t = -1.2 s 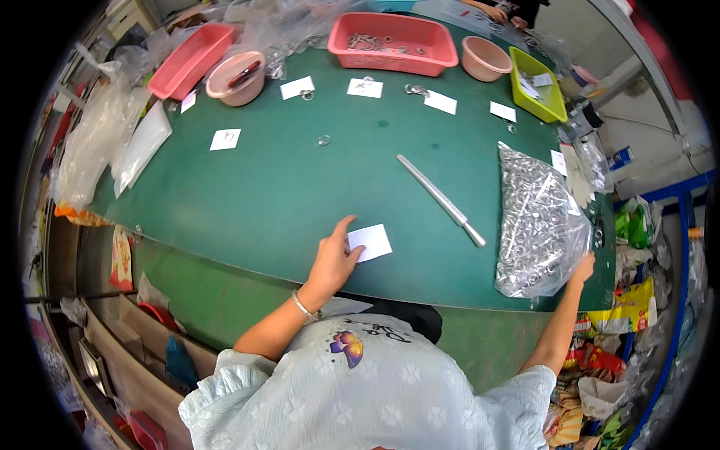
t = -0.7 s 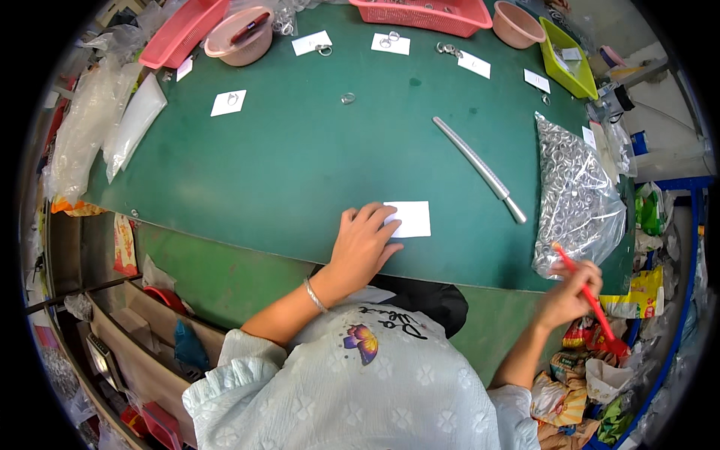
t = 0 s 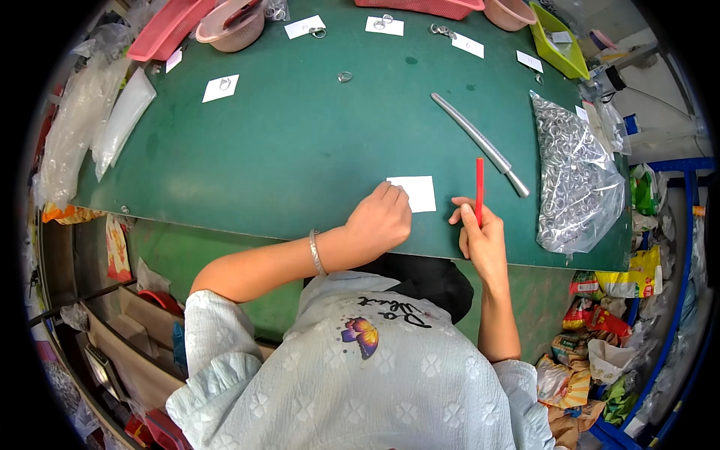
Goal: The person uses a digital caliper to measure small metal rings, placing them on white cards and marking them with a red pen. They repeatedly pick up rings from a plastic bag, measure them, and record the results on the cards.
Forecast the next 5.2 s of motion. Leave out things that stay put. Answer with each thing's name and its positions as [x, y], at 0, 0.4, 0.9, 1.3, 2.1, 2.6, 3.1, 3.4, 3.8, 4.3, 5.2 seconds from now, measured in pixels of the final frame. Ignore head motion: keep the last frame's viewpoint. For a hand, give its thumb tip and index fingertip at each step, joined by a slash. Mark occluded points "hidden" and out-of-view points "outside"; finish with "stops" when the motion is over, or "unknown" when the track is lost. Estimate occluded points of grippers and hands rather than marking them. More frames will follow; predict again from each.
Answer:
red pen: [479, 193] [453, 191] [459, 196] [478, 200] [428, 275] [495, 218] [493, 209] [487, 209] [485, 208] [483, 205] [478, 178]
white paper card: [413, 193] [413, 193] [424, 191] [423, 202] [420, 211] [434, 210] [439, 201] [438, 202] [435, 202] [433, 202] [435, 181]
left hand: [392, 216]/[393, 209] [392, 220]/[394, 214] [402, 207]/[408, 199] [398, 202]/[400, 192] [407, 217]/[415, 225] [413, 203]/[417, 202] [413, 212]/[418, 214] [406, 217]/[418, 215] [406, 221]/[417, 215] [403, 218]/[414, 213] [419, 185]/[430, 185]
right hand: [463, 206]/[454, 205] [441, 211]/[443, 202] [442, 195]/[441, 210] [445, 217]/[445, 220] [443, 226]/[439, 217] [447, 206]/[440, 217] [463, 198]/[449, 222] [462, 199]/[447, 221] [459, 197]/[445, 220] [457, 195]/[443, 218] [450, 180]/[453, 171]

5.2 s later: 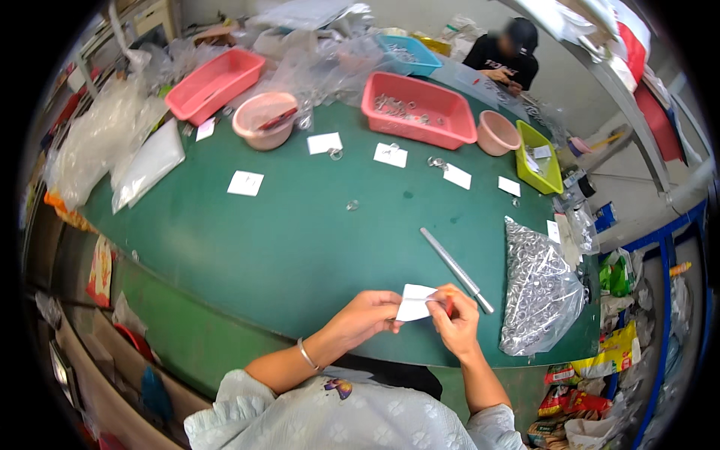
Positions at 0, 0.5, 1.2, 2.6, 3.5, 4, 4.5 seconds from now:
red pen: [448, 305] [547, 181] [487, 237] [428, 312] [457, 310] [357, 222] [280, 236]
white paper card: [414, 306] [371, 285] [383, 292] [386, 294] [386, 282] [289, 212] [235, 227]
white paper slip with writing: [420, 294] [530, 173] [530, 162] [530, 162] [530, 162] [530, 162] hidden
small metal ring: [352, 206] [352, 206] [352, 206] [352, 206] [352, 206] [350, 205] [253, 220]
left hand: [402, 308]/[410, 309] [352, 292]/[354, 290] [370, 302]/[368, 296] [376, 337]/[383, 320] [377, 294]/[376, 273] [284, 220]/[278, 206] [228, 236]/[220, 219]
right hand: [426, 306]/[429, 299] [537, 175]/[536, 181] [498, 215]/[466, 233] [397, 293]/[402, 299] [432, 291]/[423, 296] [350, 210]/[357, 203] [262, 226]/[262, 217]

